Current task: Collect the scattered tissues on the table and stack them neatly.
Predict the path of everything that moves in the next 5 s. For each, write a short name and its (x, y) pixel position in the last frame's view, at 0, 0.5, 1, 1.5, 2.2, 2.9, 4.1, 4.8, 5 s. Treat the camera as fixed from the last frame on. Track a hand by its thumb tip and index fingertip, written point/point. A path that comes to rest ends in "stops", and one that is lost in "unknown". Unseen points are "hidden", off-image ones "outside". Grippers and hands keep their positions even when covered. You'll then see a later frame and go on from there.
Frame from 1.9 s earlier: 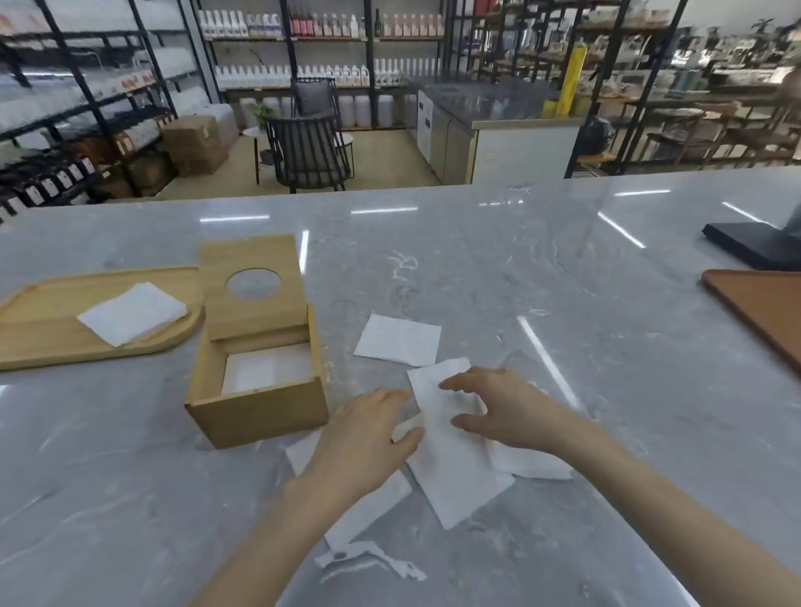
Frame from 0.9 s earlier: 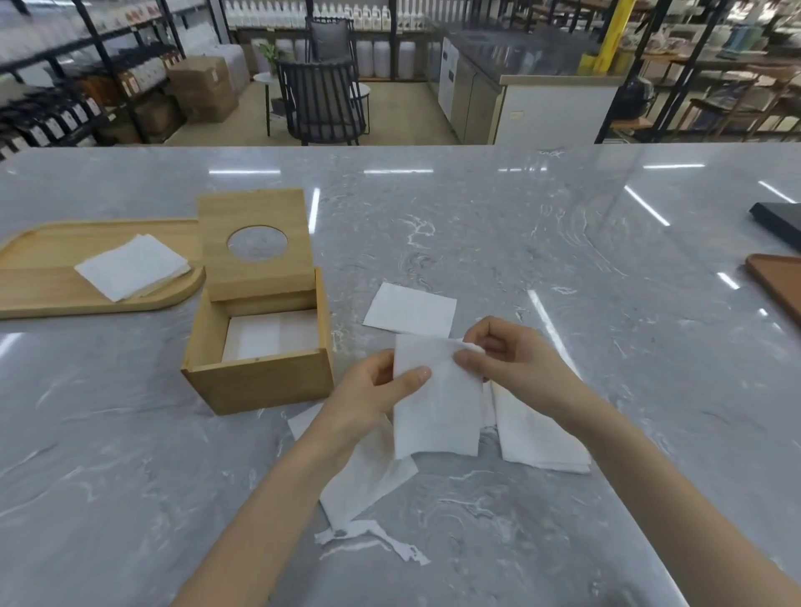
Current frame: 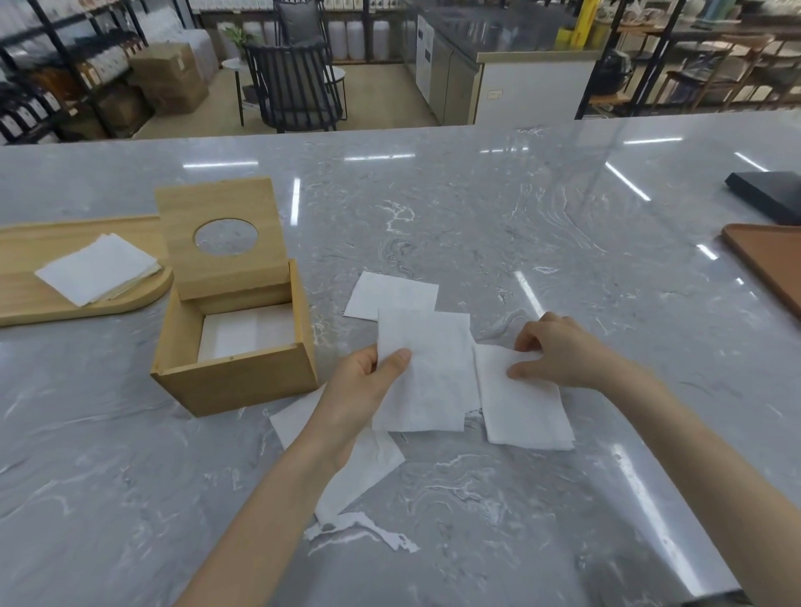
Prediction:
white tissue stack: (424, 372) (416, 374) (422, 393) (426, 397) (408, 399) (402, 402) (398, 405) (324, 445) (290, 454)
white folded tissue: (522, 398) (522, 386) (431, 391) (427, 394) (407, 395) (401, 402) hidden hidden hidden
white folded tissue: (473, 378) (473, 378) (473, 378) (473, 378) (471, 376) (468, 365) (395, 406) (312, 461) (274, 475)
left hand: (407, 349)/(425, 352) (394, 349)/(418, 356) (416, 353)/(453, 345) (395, 355)/(428, 358) (382, 366)/(399, 374) (378, 370)/(396, 380) (344, 356)/(393, 352) (291, 422)/(310, 414) (259, 425)/(276, 415)
right hand: (505, 368)/(515, 350) (510, 344)/(512, 330) (429, 341)/(427, 331) (414, 341)/(409, 328) (451, 361)/(461, 335) (465, 347)/(462, 331) (407, 391)/(402, 349) (368, 386)/(366, 369) (341, 413)/(349, 370)

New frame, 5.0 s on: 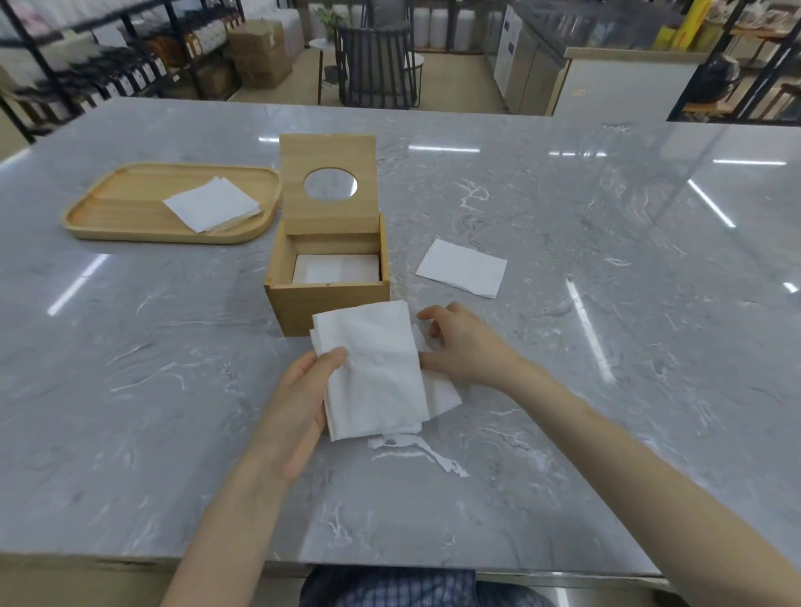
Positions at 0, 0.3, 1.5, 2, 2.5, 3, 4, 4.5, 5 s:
white tissue stack: (370, 370) (356, 366) (449, 367) (456, 354) (461, 339) (461, 341) (471, 347) (469, 351) (432, 295)
white folded tissue: (436, 389) (423, 383) (462, 361) (469, 343) (468, 317) (469, 322) hidden hidden hidden
white folded tissue: (462, 269) (462, 269) (462, 269) (462, 269) (462, 269) (475, 273) (476, 344) (473, 349) (434, 295)
left hand: (346, 344)/(361, 338) (333, 340)/(350, 333) (411, 323)/(450, 323) (436, 339)/(453, 332) (439, 328)/(458, 325) (439, 328)/(456, 325) (436, 314)/(466, 314) (450, 337)/(467, 331) (404, 287)/(424, 266)
right hand: (408, 355)/(417, 322) (406, 357)/(432, 354) (469, 346)/(465, 346) (476, 318)/(473, 330) (474, 258)/(491, 238) (490, 272)/(497, 261) (475, 350)/(475, 336) (471, 351)/(474, 342) (459, 322)/(446, 316)

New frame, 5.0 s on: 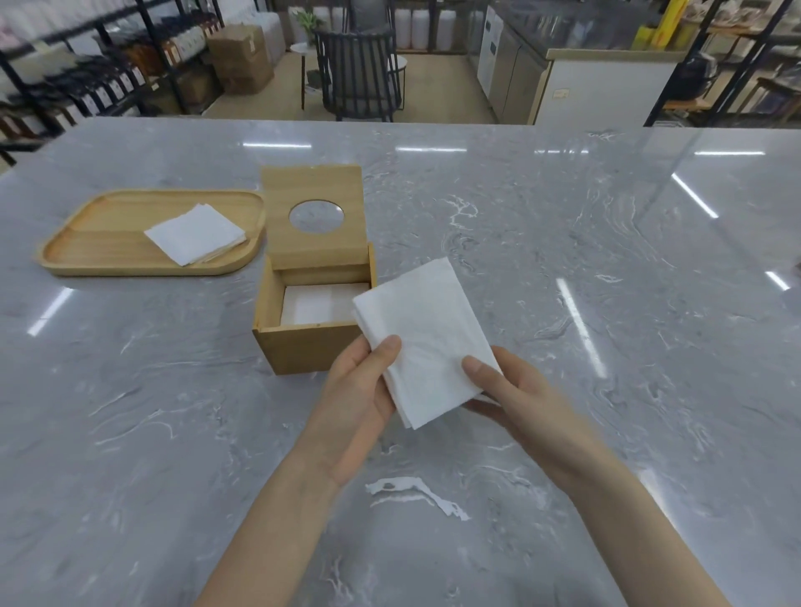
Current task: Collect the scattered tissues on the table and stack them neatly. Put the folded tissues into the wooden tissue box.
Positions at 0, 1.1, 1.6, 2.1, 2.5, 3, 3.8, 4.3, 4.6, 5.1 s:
white tissue stack: (427, 342) (316, 275) (325, 286) (326, 300) (323, 299) (325, 305) (305, 309) stops
left hand: (398, 332)/(417, 309) (271, 262)/(271, 271) (290, 270)/(280, 261) (297, 292)/(290, 276) (288, 283)/(287, 272) (308, 302)/(296, 317) (224, 248)/(236, 228) (143, 224)/(154, 214) (161, 223)/(158, 211) (195, 240)/(178, 221)
right hand: (455, 363)/(441, 354) (365, 248)/(370, 254) (357, 254)/(364, 257) (357, 268)/(362, 280) (351, 260)/(357, 270) (355, 289)/(353, 298) (259, 228)/(255, 218) (189, 201)/(196, 192) (202, 215)/(225, 207) (212, 246)/(243, 229)

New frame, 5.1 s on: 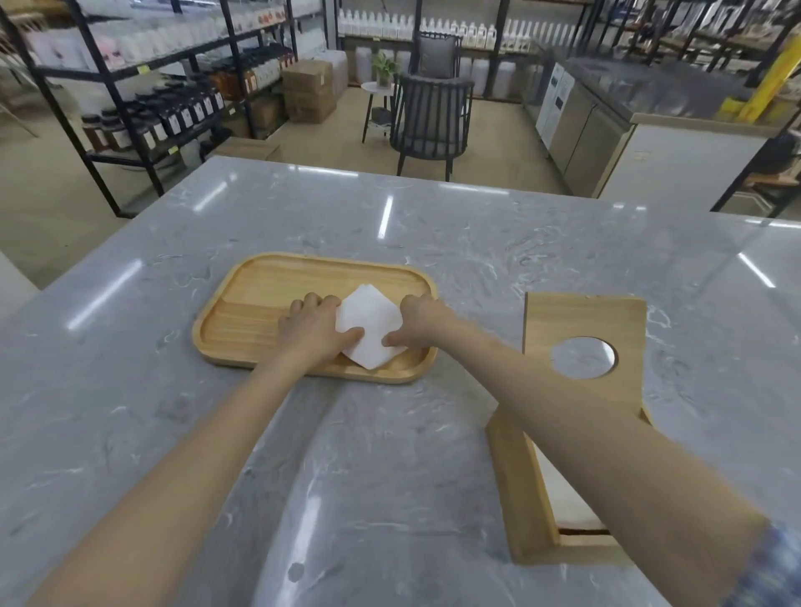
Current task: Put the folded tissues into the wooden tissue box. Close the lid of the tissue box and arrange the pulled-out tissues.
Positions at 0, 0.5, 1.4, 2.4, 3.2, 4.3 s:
small pile of white tissues: (370, 325) (366, 324) (544, 420) (608, 472) (603, 477) (608, 489)
left hand: (359, 328)/(335, 299) (358, 324)/(332, 295) (482, 376)/(487, 357) (545, 412)/(542, 423) (553, 422)/(542, 408) (576, 459)/(574, 426)
right hand: (381, 338)/(406, 315) (382, 331)/(395, 309) (587, 378)/(567, 361) (639, 430)/(688, 459) (652, 420)/(633, 396) (637, 435)/(613, 425)

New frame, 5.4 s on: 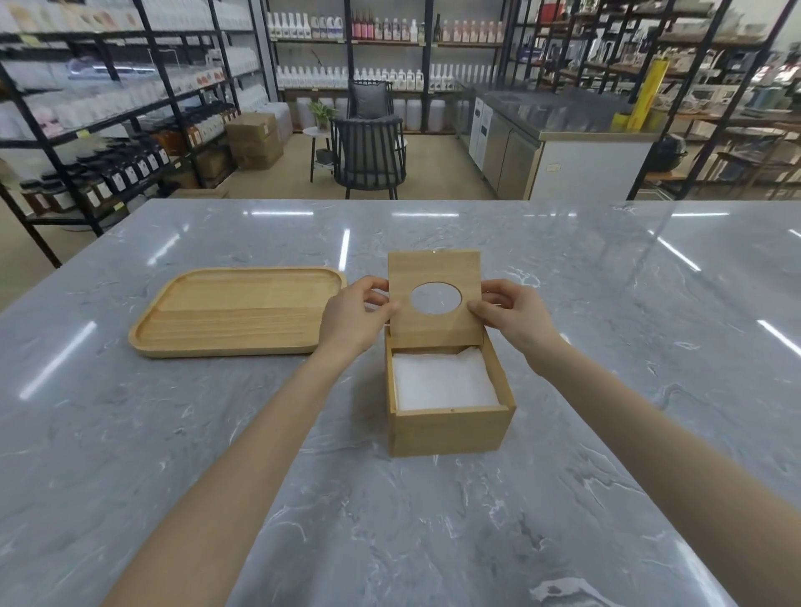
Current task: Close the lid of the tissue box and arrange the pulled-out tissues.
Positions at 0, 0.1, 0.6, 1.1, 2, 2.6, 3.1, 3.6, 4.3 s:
wooden tissue box with hinged lid: (441, 343) (439, 342) (444, 349) (440, 382) stops
white tissue sheet: hidden hidden hidden hidden hidden hidden (424, 365) (436, 353) (436, 347)
left hand: (398, 300)/(391, 286) (397, 299)/(391, 286) (400, 330)/(400, 319) (401, 399)/(408, 374) (396, 414)/(407, 389) (395, 413)/(408, 387) (395, 413)/(407, 386) (395, 413)/(408, 386) (400, 404)/(407, 388)
right hand: (469, 303)/(469, 291) (470, 302)/(471, 291) (503, 329)/(495, 308) (502, 395)/(492, 383) (435, 362)/(428, 356) (421, 366)/(423, 373) (428, 360)/(428, 361) (437, 329)/(438, 332) (436, 306)/(422, 302)

